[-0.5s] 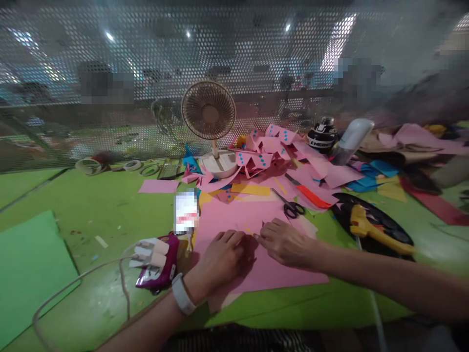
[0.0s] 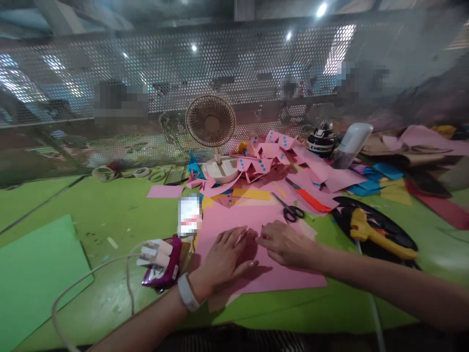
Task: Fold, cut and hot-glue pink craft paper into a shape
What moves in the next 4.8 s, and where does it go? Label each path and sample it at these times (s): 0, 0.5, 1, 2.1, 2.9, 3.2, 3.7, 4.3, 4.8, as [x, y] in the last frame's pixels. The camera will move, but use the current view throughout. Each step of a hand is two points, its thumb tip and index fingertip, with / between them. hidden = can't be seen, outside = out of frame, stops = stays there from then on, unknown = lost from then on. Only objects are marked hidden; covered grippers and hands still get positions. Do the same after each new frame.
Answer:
yellow hot glue gun: [371, 233] [371, 233] [371, 233] [372, 229] [307, 209] [285, 219] [282, 225] [278, 234] [275, 243]
small folded pink paper cutout: [254, 237] [251, 235] [263, 233] [266, 231] [266, 232] [260, 234] [255, 234] [254, 239] [254, 239]
left hand: [256, 265]/[254, 233] [239, 242]/[248, 235] [242, 240]/[246, 238] [248, 238]/[251, 238] [238, 230]/[244, 236] [238, 227]/[242, 231] [243, 225]/[244, 231] [243, 229]/[245, 235] [245, 231]/[247, 236]
right hand: [268, 250]/[259, 244] [264, 242]/[252, 237] [289, 230]/[282, 228] [385, 241]/[381, 229] [302, 223]/[303, 224] [278, 230]/[279, 232] [275, 237]/[279, 245] [278, 245]/[284, 254] [281, 251]/[282, 252]

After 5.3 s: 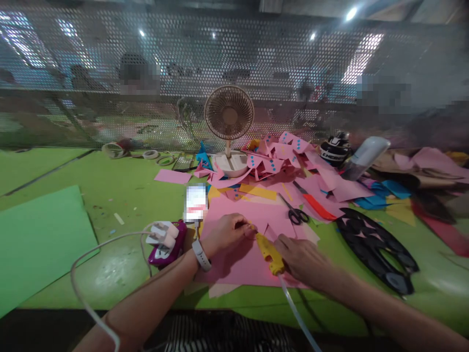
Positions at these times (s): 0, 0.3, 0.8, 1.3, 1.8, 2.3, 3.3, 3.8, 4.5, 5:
yellow hot glue gun: [271, 254] [270, 259] [321, 236] [374, 245] stops
left hand: [249, 226]/[251, 229] [249, 226]/[250, 228] [247, 226]/[249, 231] [249, 227]/[250, 232] [251, 228]/[253, 234] [250, 229]/[252, 232] [254, 232]/[262, 230] [253, 233]/[262, 231] [247, 237]/[251, 236] [247, 239]/[249, 240]
right hand: [284, 260]/[277, 251] [287, 254]/[276, 253] [320, 246]/[318, 238] [380, 257]/[379, 247] [307, 247]/[300, 241] [380, 295]/[360, 278] [263, 227]/[267, 235] [263, 229]/[266, 235] [262, 233]/[263, 238] [262, 236]/[263, 239]

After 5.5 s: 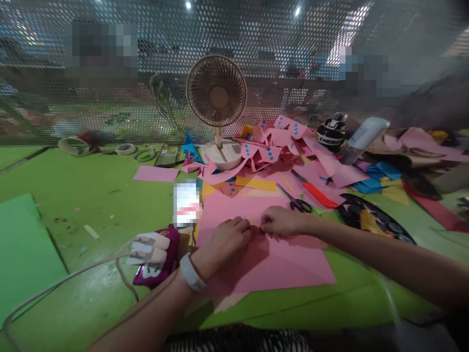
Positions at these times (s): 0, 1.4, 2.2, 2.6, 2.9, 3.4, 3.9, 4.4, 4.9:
small folded pink paper cutout: [262, 230] [267, 229] [277, 225] [271, 224] [271, 224] [271, 224] [256, 222] [246, 225] [245, 224]
left hand: [249, 240]/[256, 236] [251, 240]/[260, 233] [272, 262]/[274, 222] [268, 261]/[269, 214] [241, 210]/[243, 198] [247, 219]/[248, 218] [265, 249]/[265, 243] [280, 293]/[283, 250] [281, 289]/[284, 245]
right hand: [267, 231]/[267, 237] [273, 224]/[274, 228] [292, 225]/[292, 229] [300, 217]/[295, 219] [298, 217]/[293, 218] [282, 213]/[276, 208] [265, 216]/[255, 207] [380, 241]/[373, 221] [381, 241]/[376, 219]

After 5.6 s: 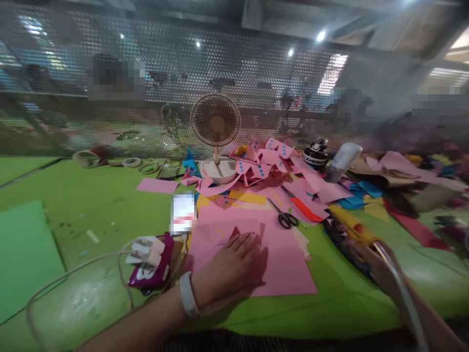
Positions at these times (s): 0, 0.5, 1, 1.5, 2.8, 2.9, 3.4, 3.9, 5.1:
yellow hot glue gun: [355, 227] [268, 237] [262, 240] [262, 244] [264, 237] [265, 228] [262, 226] [271, 225] [350, 240]
left hand: [264, 290]/[266, 249] [264, 286]/[256, 241] [263, 281]/[254, 239] [261, 283]/[253, 243] stops
right hand: [348, 239]/[346, 234] [267, 246]/[270, 242] [270, 242]/[268, 243] [276, 244]/[270, 244] [265, 244]/[269, 241] [262, 239]/[263, 237] [260, 234]/[253, 227] [268, 234]/[264, 230] [265, 223]/[262, 202]

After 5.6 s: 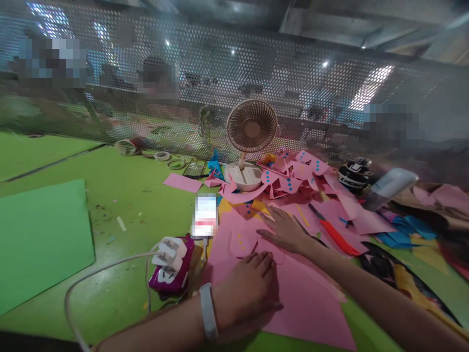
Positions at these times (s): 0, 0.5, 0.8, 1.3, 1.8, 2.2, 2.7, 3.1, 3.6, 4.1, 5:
right hand: [259, 233]/[259, 214] [275, 218]/[264, 213] [289, 223]/[278, 225] [262, 230]/[261, 213] [275, 206]/[265, 204] [278, 216]/[274, 219] [272, 224]/[269, 220] [270, 223]/[269, 224] [270, 221]/[268, 226] [275, 220]/[272, 225] [273, 244]/[272, 248]

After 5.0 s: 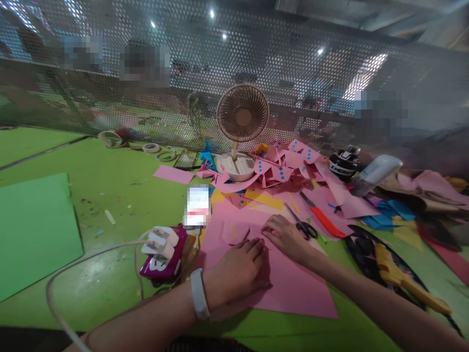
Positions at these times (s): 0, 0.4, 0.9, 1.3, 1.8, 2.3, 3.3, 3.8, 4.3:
right hand: [264, 231]/[263, 234] [266, 230]/[260, 229] [266, 268]/[256, 234] [264, 264]/[257, 231] [267, 267]/[260, 233] [265, 261]/[260, 235] [266, 253]/[258, 232] stops

